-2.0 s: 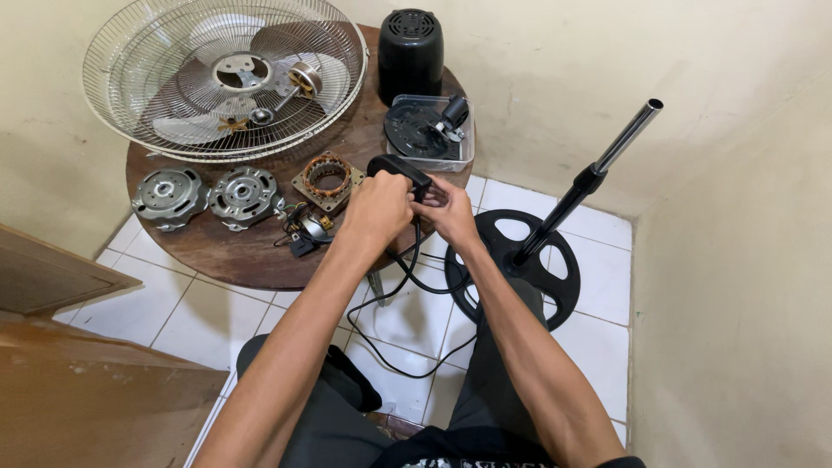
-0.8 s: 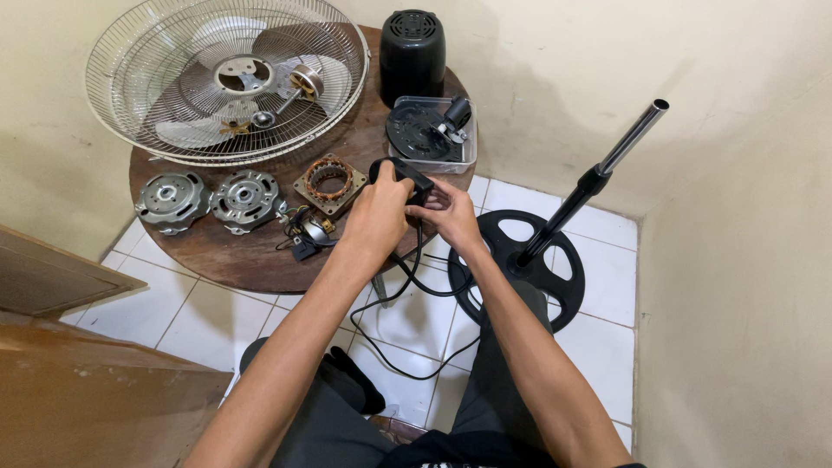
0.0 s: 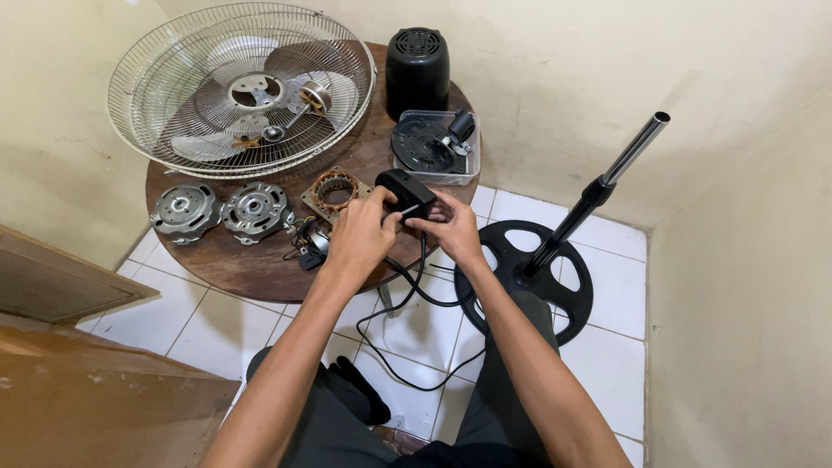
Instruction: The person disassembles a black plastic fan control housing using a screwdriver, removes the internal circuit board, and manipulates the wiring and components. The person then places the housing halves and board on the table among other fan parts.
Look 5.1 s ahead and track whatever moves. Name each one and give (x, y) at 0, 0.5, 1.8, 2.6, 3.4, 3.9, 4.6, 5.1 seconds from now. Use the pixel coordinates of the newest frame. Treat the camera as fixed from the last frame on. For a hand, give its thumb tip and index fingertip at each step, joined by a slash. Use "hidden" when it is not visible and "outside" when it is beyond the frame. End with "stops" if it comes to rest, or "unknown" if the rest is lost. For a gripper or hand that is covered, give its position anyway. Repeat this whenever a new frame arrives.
black control housing with circuit board: (408, 189) (411, 189) (411, 188) (411, 195) (416, 208) (416, 207) (412, 195) (411, 193)
black-handled screwdriver: (399, 214) (391, 217) (386, 224) (384, 202) (409, 194) (411, 193) (404, 197) (413, 208)
left hand: (396, 217)/(388, 203) (395, 219)/(389, 204) (380, 218)/(384, 213) (396, 226)/(385, 191) (409, 232)/(423, 185) (415, 234)/(425, 185) (394, 210)/(406, 192) (403, 221)/(415, 206)
right hand: (409, 224)/(419, 193) (410, 224)/(420, 193) (408, 224)/(422, 186) (409, 219)/(422, 184) (438, 207)/(427, 190) (437, 208)/(428, 190) (440, 204)/(432, 186) (441, 204)/(434, 185)

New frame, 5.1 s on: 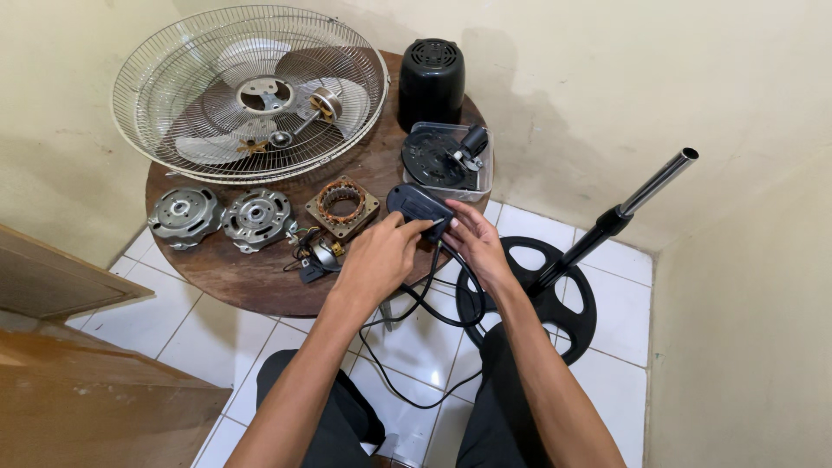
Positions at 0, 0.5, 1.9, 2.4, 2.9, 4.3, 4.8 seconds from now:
black-handled screwdriver: (426, 226) hidden (410, 235) stops
left hand: (415, 239)/(428, 224) (418, 231)/(430, 222) (408, 247)/(407, 231) (411, 239)/(409, 231) (409, 237)/(410, 230) stops
right hand: (452, 222)/(446, 202) (451, 223)/(443, 205) (447, 225)/(439, 207) (445, 229)/(440, 208) (442, 227)/(438, 209) (444, 227)/(440, 215) (441, 227)/(439, 218)

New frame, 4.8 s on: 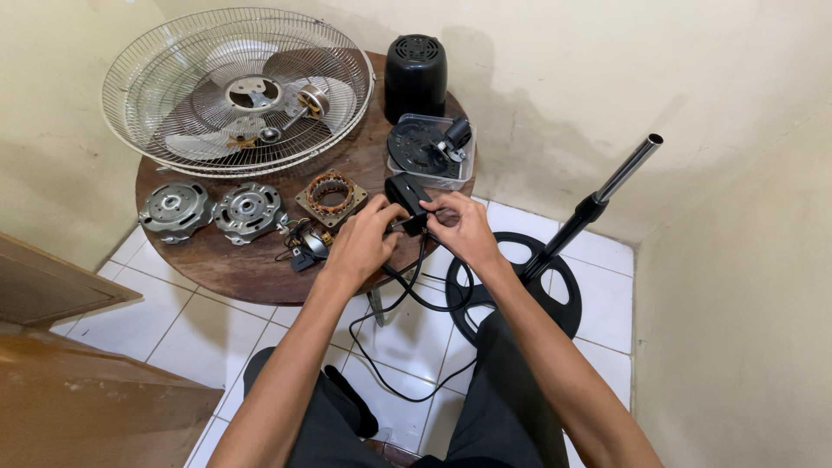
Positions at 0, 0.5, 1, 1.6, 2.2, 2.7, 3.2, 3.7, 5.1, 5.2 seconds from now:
black-handled screwdriver: (397, 224) (392, 227) (397, 226) (397, 224) (400, 222) (395, 223) (388, 226) (389, 223) (380, 224) (379, 223)
left hand: (397, 238)/(402, 217) (396, 226)/(398, 219) (396, 228)/(400, 220) (398, 228)/(400, 221) (395, 224)/(396, 221) (387, 237)/(390, 219) (381, 245)/(392, 219) (380, 232)/(383, 223) (384, 243)/(383, 218) (380, 238)/(384, 214)

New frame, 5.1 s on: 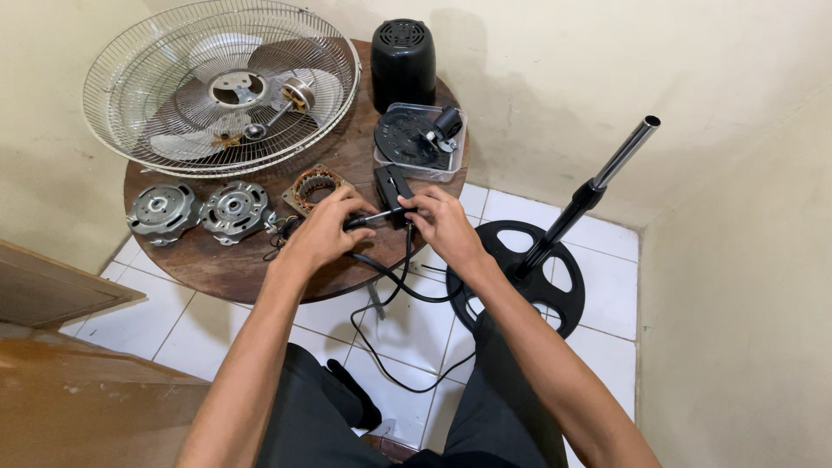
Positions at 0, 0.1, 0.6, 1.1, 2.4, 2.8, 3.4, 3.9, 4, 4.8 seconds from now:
black control housing with circuit board: (398, 191) (398, 190) (399, 189) (398, 189) (397, 190) (395, 188) (394, 187) (408, 191) (410, 192) (436, 196)
black-handled screwdriver: (370, 218) (369, 218) (379, 213) (378, 212) (378, 216) (366, 221) (363, 210) stops
left hand: (374, 237)/(373, 212) (371, 233)/(374, 209) (371, 215)/(372, 206) (370, 220)/(376, 200) (372, 224)/(382, 210) (370, 233)/(373, 208) (402, 227)/(387, 184) (380, 222)/(361, 191) stops
right hand: (407, 216)/(400, 199) (408, 215)/(400, 197) (410, 212)/(402, 195) (405, 213)/(403, 197) (411, 213)/(401, 201) (414, 216)/(399, 201) (415, 218)/(396, 200) (424, 201)/(428, 178) (430, 204)/(429, 189) (461, 210)/(443, 200)

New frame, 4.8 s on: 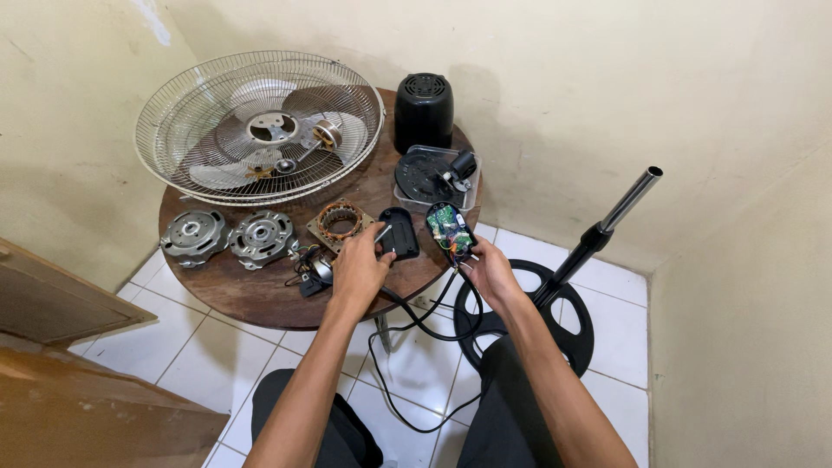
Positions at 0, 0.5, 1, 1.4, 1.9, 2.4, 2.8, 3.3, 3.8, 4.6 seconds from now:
black-handled screwdriver: (381, 235) (391, 232) (435, 254) (431, 255) (404, 248) (402, 254) (415, 261) (416, 259) (422, 252) (428, 248)
left hand: (393, 258)/(380, 224) (397, 246)/(392, 226) (462, 275)/(450, 226) (449, 274)/(453, 228) (415, 260)/(411, 224) (409, 261)/(411, 236) (424, 269)/(424, 250) (422, 268)/(425, 244) (424, 260)/(429, 239) (425, 261)/(432, 241)
right hand: (474, 246)/(456, 235) (470, 246)/(458, 242) (484, 249)/(468, 242) (476, 258)/(463, 234) (469, 242)/(452, 229) (464, 236)/(443, 220) (442, 246)/(454, 225) (450, 250)/(464, 221) (439, 257)/(455, 220) (455, 239)/(457, 224)

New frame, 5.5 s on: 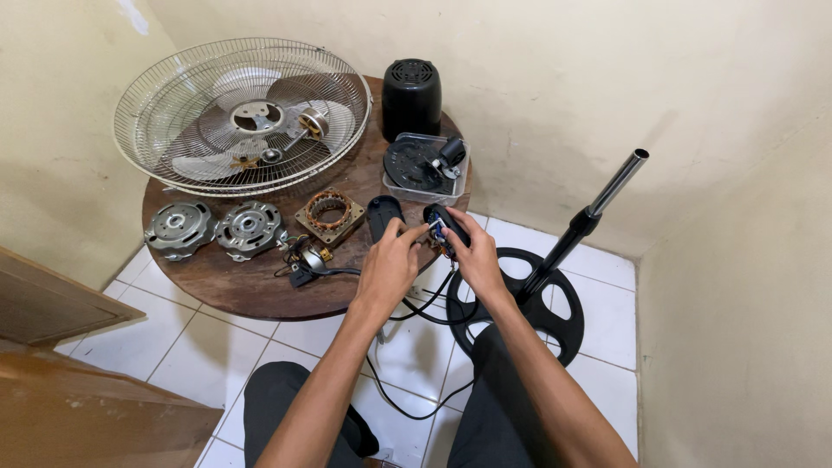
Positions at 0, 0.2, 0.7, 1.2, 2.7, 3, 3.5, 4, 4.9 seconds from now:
left hand: (417, 246)/(425, 227) (419, 247)/(427, 227) (419, 246)/(426, 229) (421, 245)/(428, 227) (420, 245)/(432, 224) (424, 239)/(429, 225) (415, 252)/(421, 230) (415, 240)/(418, 230) (413, 252)/(407, 234)

